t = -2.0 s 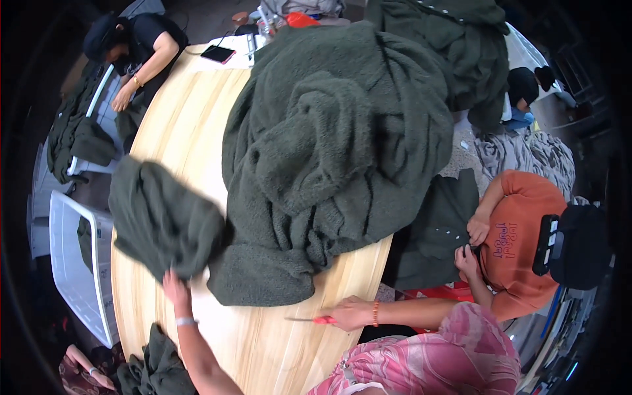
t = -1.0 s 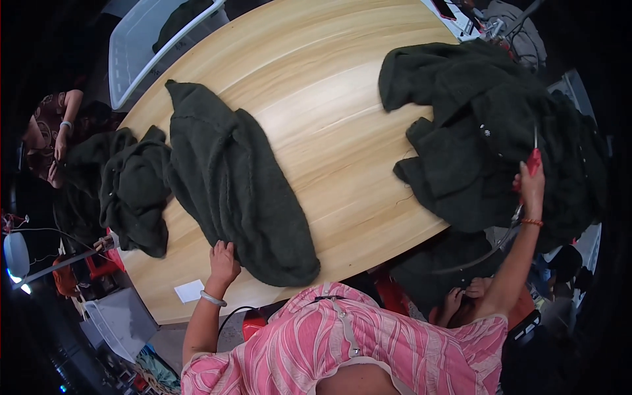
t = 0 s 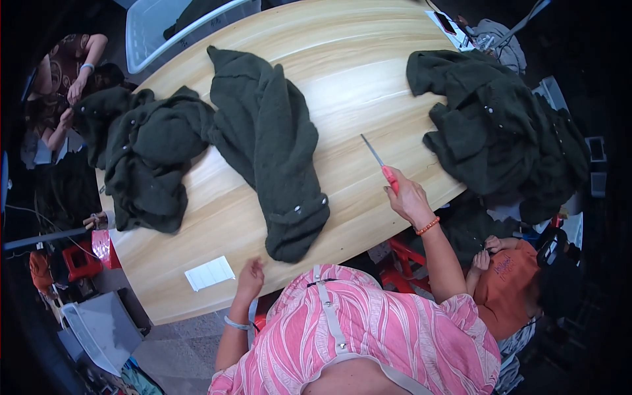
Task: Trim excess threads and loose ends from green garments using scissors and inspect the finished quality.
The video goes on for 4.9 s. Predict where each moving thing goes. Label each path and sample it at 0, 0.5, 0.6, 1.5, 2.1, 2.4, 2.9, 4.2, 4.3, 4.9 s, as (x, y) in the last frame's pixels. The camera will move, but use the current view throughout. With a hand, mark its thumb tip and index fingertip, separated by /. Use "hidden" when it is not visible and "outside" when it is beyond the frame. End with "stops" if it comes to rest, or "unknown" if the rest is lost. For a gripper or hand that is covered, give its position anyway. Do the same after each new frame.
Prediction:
red-handled scissors: (385, 171) (366, 192) (368, 198) (340, 227) (298, 171) (303, 162) (297, 175) (356, 207) (353, 214) (321, 199)
dark green buttoned cardigan: (272, 148) (274, 148) (277, 147) (274, 148) (297, 156) (273, 182) (296, 165) stops
left hand: (267, 269)/(262, 260) (308, 211)/(313, 195) (303, 210)/(310, 198) (298, 222)/(298, 213) (298, 305)/(309, 304) (168, 349)/(120, 334) outside/(57, 314) (304, 206)/(313, 183) stops
right hand: (388, 189)/(390, 168) (372, 210)/(371, 190) (374, 216)/(373, 196) (352, 242)/(353, 230) (300, 201)/(305, 172) (307, 187)/(309, 167) (283, 225)/(299, 176) (365, 219)/(369, 208) (363, 226)/(370, 217) (332, 211)/(342, 206)

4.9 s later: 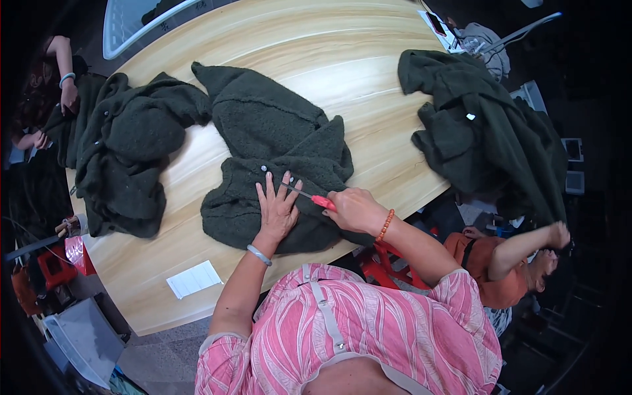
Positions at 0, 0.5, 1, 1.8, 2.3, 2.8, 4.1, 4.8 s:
red-handled scissors: (314, 198) (306, 189) (288, 205) (318, 213) (302, 206) (310, 221) (473, 124) (338, 154)
dark green buttoned cardigan: (281, 160) (284, 157) (283, 157) (284, 160) (284, 159) (287, 161) (343, 129) (302, 159)
left hand: (293, 205)/(301, 183) (262, 174)/(251, 157) (256, 173)/(254, 165) (273, 187)/(279, 167) (236, 178)/(235, 166) (216, 171)/(219, 164) (251, 211)/(248, 151) (227, 198)/(215, 190)
right hand: (327, 211)/(336, 205) (318, 203)/(323, 192) (304, 218)/(313, 209) (331, 227)/(339, 218) (317, 221)/(325, 212) (327, 229)/(325, 214) (467, 153)/(472, 122) (338, 184)/(346, 150)

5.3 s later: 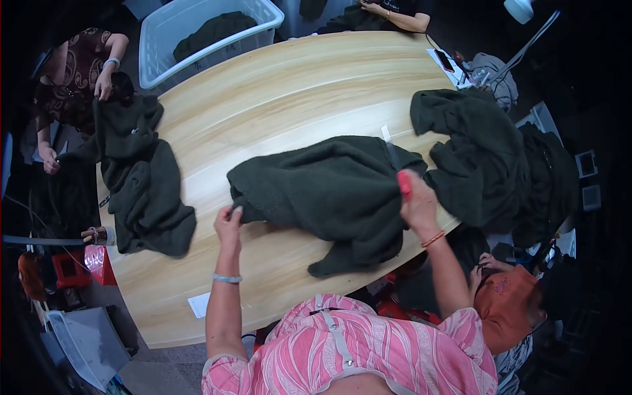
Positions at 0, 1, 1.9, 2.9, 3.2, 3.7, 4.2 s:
red-handled scissors: (401, 175) (499, 116) (357, 218) (352, 225) (353, 227) (350, 232) (350, 234)
dark green buttoned cardigan: (331, 193) (360, 187) (339, 179) (339, 184) (344, 184) (337, 189) (336, 194)
left hand: (238, 209)/(235, 206) (135, 198)/(134, 191) (285, 234)/(289, 223) (292, 241)/(287, 230) (295, 243)/(287, 235) (289, 253)/(281, 241) (287, 261)/(275, 255)
right hand: (405, 192)/(404, 173) (489, 130)/(494, 110) (363, 237)/(364, 213) (360, 236)/(361, 216) (358, 239)/(360, 219) (355, 243)/(357, 221) (357, 244)/(357, 224)

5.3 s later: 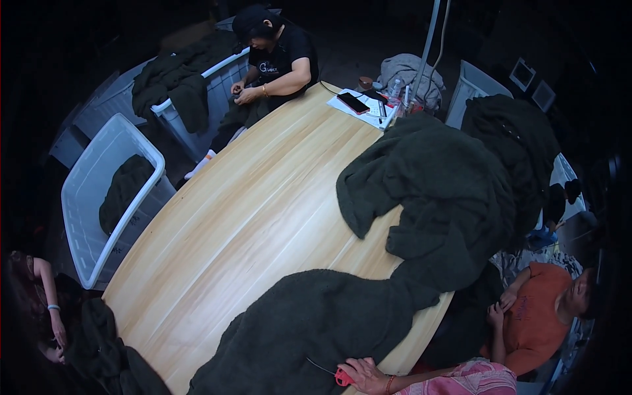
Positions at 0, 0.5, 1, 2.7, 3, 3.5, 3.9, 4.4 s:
red-handled scissors: (338, 376) (338, 367) (366, 362) (353, 307) (379, 277) (400, 272) (335, 264) (352, 352)
dark green buttoned cardigan: (308, 332) (304, 330) (297, 351) (297, 355) (290, 370) (289, 373) (286, 367) (286, 357)
left hand: outside outside/(275, 390) outside outside/(284, 390) outside outside outside (331, 361)/(318, 341)
right hand: (350, 380)/(340, 365) (353, 374)/(340, 358) (378, 369)/(370, 354) (367, 317)/(357, 304) (398, 290)/(382, 281) (424, 284)/(397, 275) (351, 273)/(335, 252) (368, 355)/(355, 338)

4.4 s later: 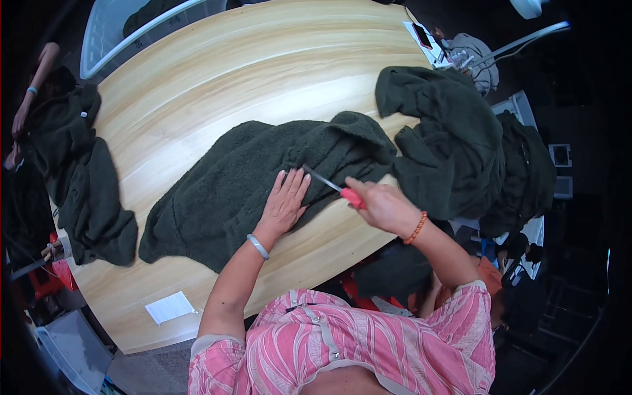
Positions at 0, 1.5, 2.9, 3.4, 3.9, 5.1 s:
red-handled scissors: (344, 192) (310, 235) (269, 231) (294, 221) (297, 211) (311, 212)
dark green buttoned cardigan: (267, 183) (267, 181) (263, 174) (260, 180) (246, 186) (246, 185)
left hand: (304, 209)/(308, 177) (269, 217)/(264, 189) (245, 239)/(230, 216) (250, 235)/(236, 214) stops
right hand: (357, 201)/(353, 179) (323, 245)/(321, 228) (272, 244)/(269, 224) (290, 233)/(295, 216) (294, 221)/(300, 214) (306, 229)/(310, 216)

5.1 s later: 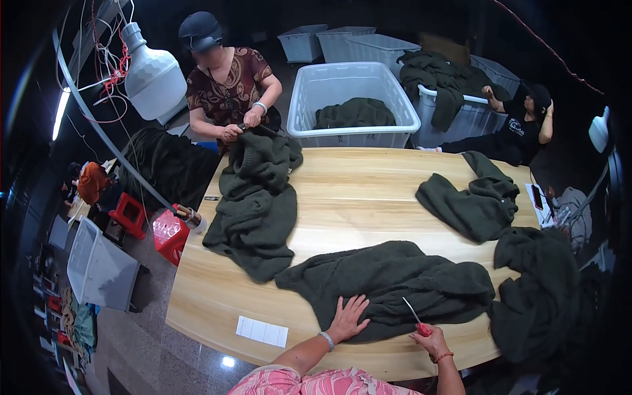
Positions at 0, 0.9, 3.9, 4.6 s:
red-handled scissors: (420, 325) (415, 337) (461, 355) (436, 344)
dark green buttoned cardigan: (474, 202) (474, 202) (474, 202) (404, 237)
left hand: (368, 320)/(367, 301) (366, 322)/(366, 302) (464, 249)/(477, 232) (337, 318)/(345, 313)
right hand: (411, 335)/(416, 328) (407, 358)/(415, 338) (456, 361)/(461, 354) (435, 353)/(439, 345)

